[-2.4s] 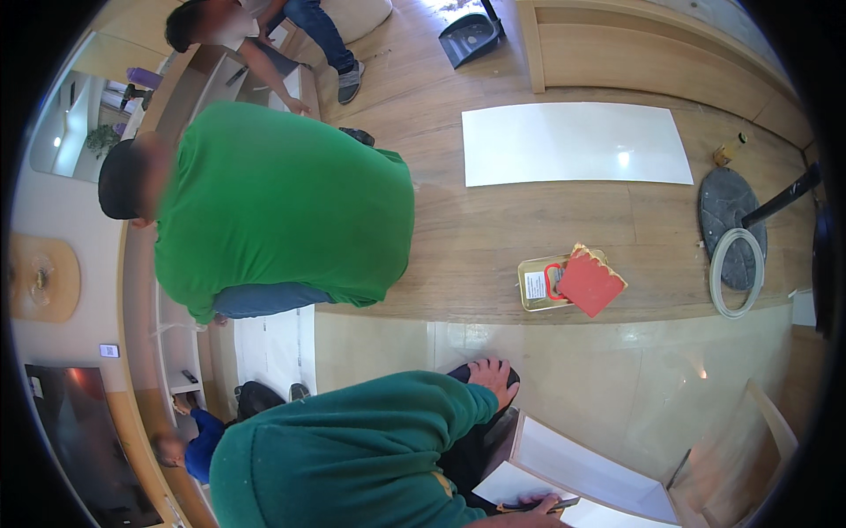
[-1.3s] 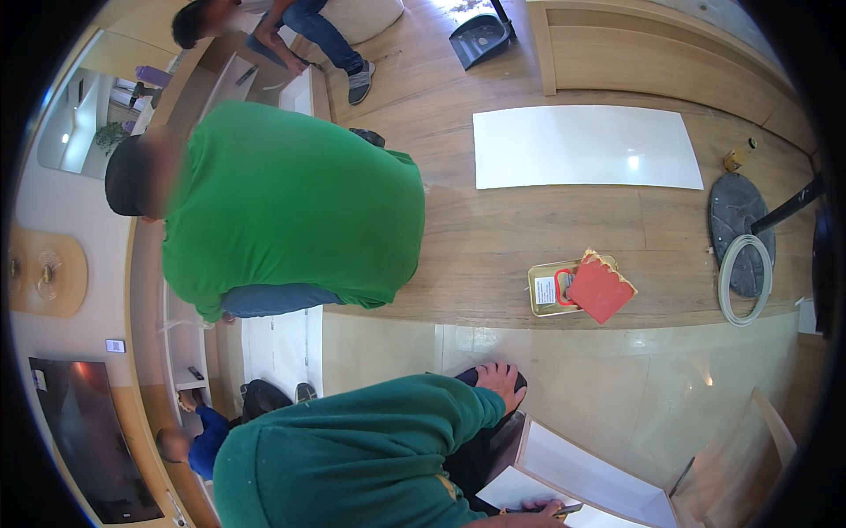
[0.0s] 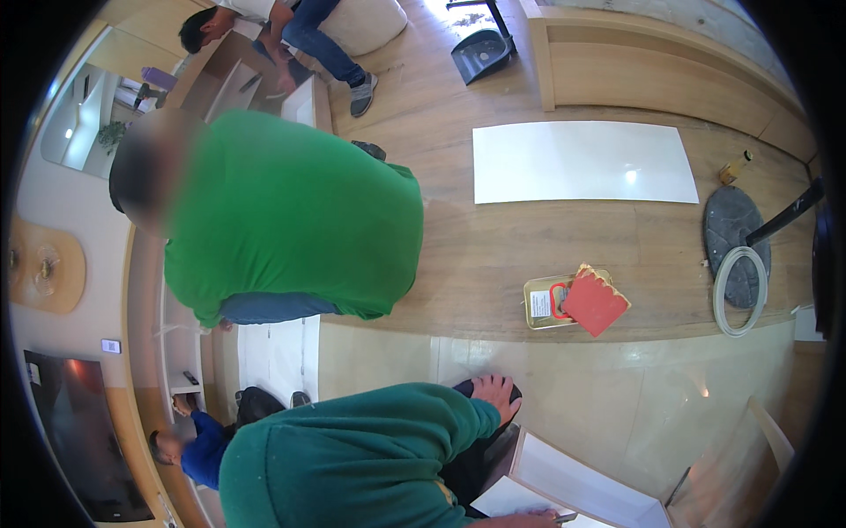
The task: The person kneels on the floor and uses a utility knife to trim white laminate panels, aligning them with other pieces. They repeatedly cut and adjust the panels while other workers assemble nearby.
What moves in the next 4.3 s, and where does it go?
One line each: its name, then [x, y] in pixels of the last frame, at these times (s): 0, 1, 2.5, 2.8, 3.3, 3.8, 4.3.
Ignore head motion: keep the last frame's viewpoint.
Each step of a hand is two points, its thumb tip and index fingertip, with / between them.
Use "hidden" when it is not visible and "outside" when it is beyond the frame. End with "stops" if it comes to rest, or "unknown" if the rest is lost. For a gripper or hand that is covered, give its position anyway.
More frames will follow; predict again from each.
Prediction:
black and yellow utility knife: [558, 520] [548, 522] hidden hidden hidden [541, 522] [527, 520]
left hand: [518, 401]/[506, 379] [518, 401]/[506, 379] [517, 400]/[505, 380] [517, 400]/[505, 379] [519, 400]/[506, 380] [517, 397]/[505, 377] [502, 416]/[506, 394]

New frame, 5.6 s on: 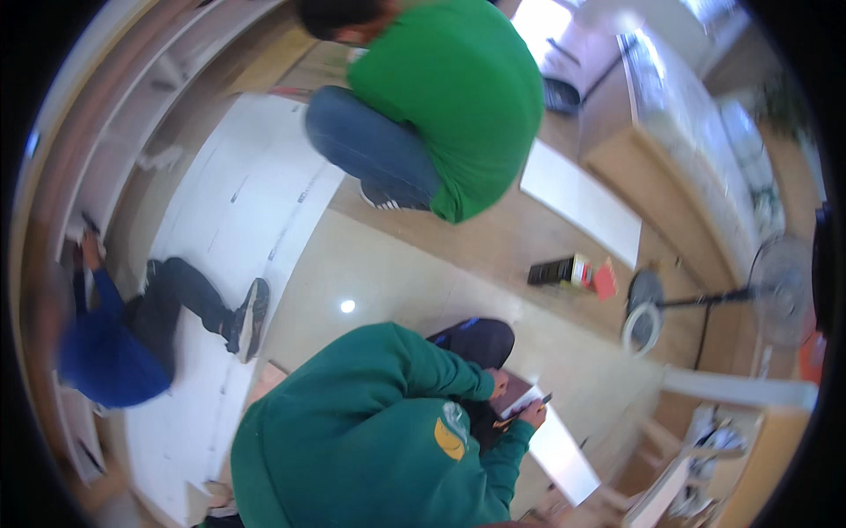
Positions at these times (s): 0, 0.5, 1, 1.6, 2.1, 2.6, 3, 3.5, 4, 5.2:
black and yellow utility knife: [529, 411] [555, 395] [599, 421] [560, 428] [550, 409] [559, 405] [559, 408] [548, 410] [528, 412] [522, 434]
left hand: [505, 395]/[503, 391] [414, 308]/[404, 294] [319, 359]/[308, 311] [329, 318]/[316, 307] [469, 345]/[458, 319] [478, 350]/[467, 326] [482, 356]/[472, 332] [477, 350]/[467, 326] [467, 340]/[456, 317] [486, 334]/[480, 320]
right hand: [541, 399]/[532, 403] [556, 386]/[557, 391] [598, 407]/[599, 411] [549, 389]/[548, 392] [549, 395]/[547, 404] [557, 387]/[552, 395] [561, 386]/[555, 393] [555, 400]/[546, 405] [538, 406]/[533, 408] [539, 424]/[526, 426]

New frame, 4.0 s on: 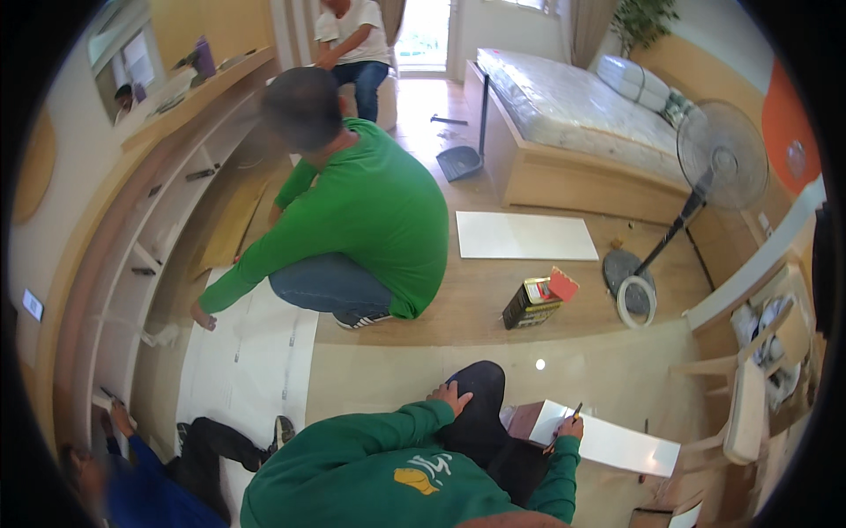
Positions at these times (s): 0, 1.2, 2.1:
black and yellow utility knife: [567, 426] [568, 446] [559, 434]
left hand: [472, 395]/[456, 382] [490, 383]/[479, 375] [536, 412]/[533, 413]
right hand: [573, 417]/[570, 421] [579, 429]/[569, 437] [561, 424]/[557, 433]

